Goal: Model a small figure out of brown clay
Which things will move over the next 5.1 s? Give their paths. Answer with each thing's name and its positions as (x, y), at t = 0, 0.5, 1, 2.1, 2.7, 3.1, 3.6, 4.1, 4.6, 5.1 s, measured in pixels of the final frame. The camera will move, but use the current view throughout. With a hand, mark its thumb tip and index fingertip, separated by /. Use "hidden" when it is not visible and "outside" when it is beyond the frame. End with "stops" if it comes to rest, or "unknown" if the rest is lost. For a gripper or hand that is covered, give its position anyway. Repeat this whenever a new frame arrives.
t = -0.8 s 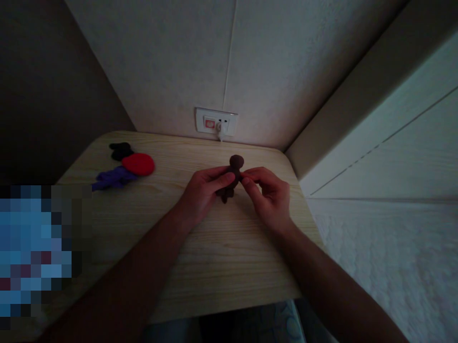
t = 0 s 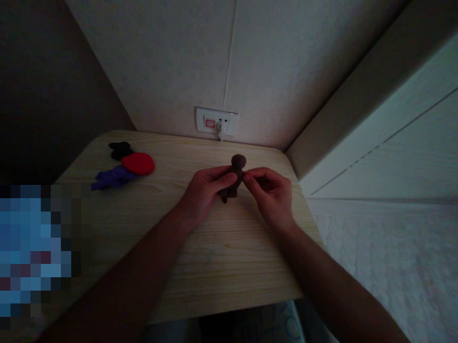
brown clay figure: (236, 176) (237, 175) (236, 175) (235, 177) (236, 177) (237, 175) (237, 174) (231, 171) (220, 164) (219, 164)
left hand: (243, 175)/(242, 174) (241, 174)/(243, 173) (241, 173)/(243, 172) (241, 175)/(242, 175) (242, 176)/(242, 176) (241, 173)/(244, 173) (241, 172)/(242, 173) (231, 166)/(235, 163) (219, 163)/(225, 157) (219, 161)/(221, 159)
right hand: (242, 176)/(243, 177) (244, 172)/(243, 173) (244, 176)/(243, 176) (245, 178)/(239, 187) (241, 177)/(244, 179) (252, 170)/(247, 173) (244, 175)/(246, 176) (261, 166)/(252, 167) (233, 185)/(231, 183) (226, 205)/(223, 197)

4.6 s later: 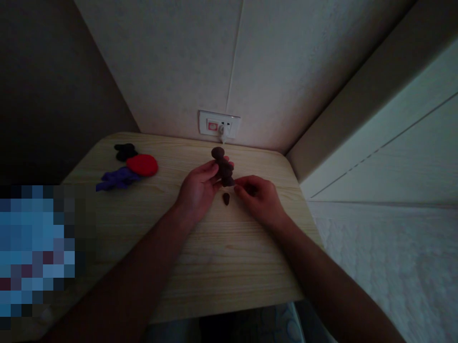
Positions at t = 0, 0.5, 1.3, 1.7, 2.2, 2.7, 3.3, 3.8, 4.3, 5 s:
brown clay figure: (223, 167) (223, 166) (235, 187) (231, 200) stops
small brown clay piece: (226, 199) (227, 199) (259, 165) (251, 169) (244, 178) (243, 178) stops
left hand: (222, 165)/(227, 160) (222, 163)/(224, 162) (237, 183)/(228, 174) (230, 186)/(225, 186) (241, 182)/(241, 175) (242, 178)/(241, 173) (246, 180)/(242, 174) (246, 181)/(245, 176) (245, 183)/(241, 168) (244, 183)/(241, 176)
right hand: (235, 187)/(233, 185) (228, 206)/(225, 198) (260, 166)/(260, 160) (251, 174)/(255, 169) (242, 185)/(244, 179) (243, 181)/(244, 176) (244, 180)/(242, 178) (241, 184)/(246, 176) (240, 183)/(242, 184) (240, 182)/(243, 182)

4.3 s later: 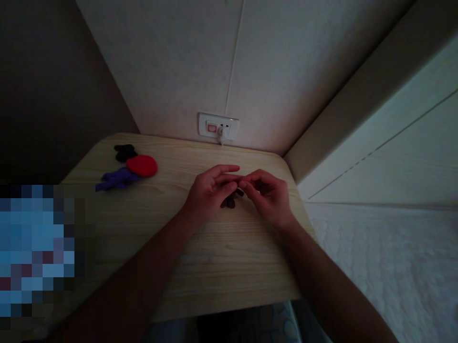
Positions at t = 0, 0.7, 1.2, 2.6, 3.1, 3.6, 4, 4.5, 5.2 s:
left hand: (243, 184)/(239, 169) (242, 185)/(240, 177) (244, 185)/(244, 179) (245, 187)/(244, 181) (241, 189)/(242, 186) (242, 189)/(244, 184) stops
right hand: (238, 184)/(240, 185) (238, 183)/(241, 183) (240, 186)/(240, 199) (244, 183)/(242, 197) (241, 183)/(241, 198) (245, 180)/(241, 196) stops

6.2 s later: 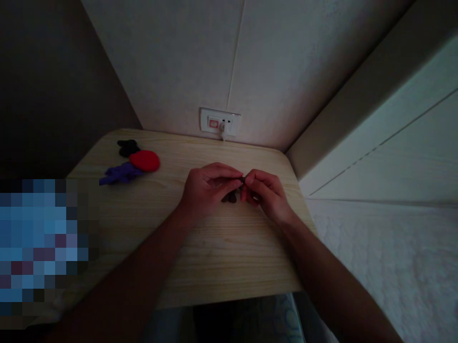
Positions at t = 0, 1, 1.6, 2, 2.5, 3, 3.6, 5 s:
right hand: (245, 177)/(247, 193) (240, 179)/(241, 175) (241, 179)/(242, 176) (240, 178)/(243, 175) (238, 182)/(241, 175) (239, 181)/(242, 174) (241, 180)/(244, 177) (240, 181)/(241, 173)

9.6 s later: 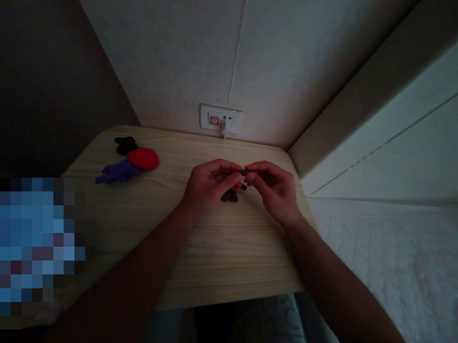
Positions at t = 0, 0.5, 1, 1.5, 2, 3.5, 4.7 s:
left hand: (249, 176)/(241, 171) (247, 179)/(242, 168) (251, 177)/(245, 174) (247, 177)/(246, 174) (246, 176)/(245, 171) (245, 183)/(247, 175) (246, 182)/(248, 178)
right hand: (244, 175)/(244, 171) (241, 181)/(245, 175) (246, 177)/(245, 166) (247, 178)/(242, 173) (246, 178)/(241, 171) (247, 176)/(246, 180) (245, 176)/(247, 180)

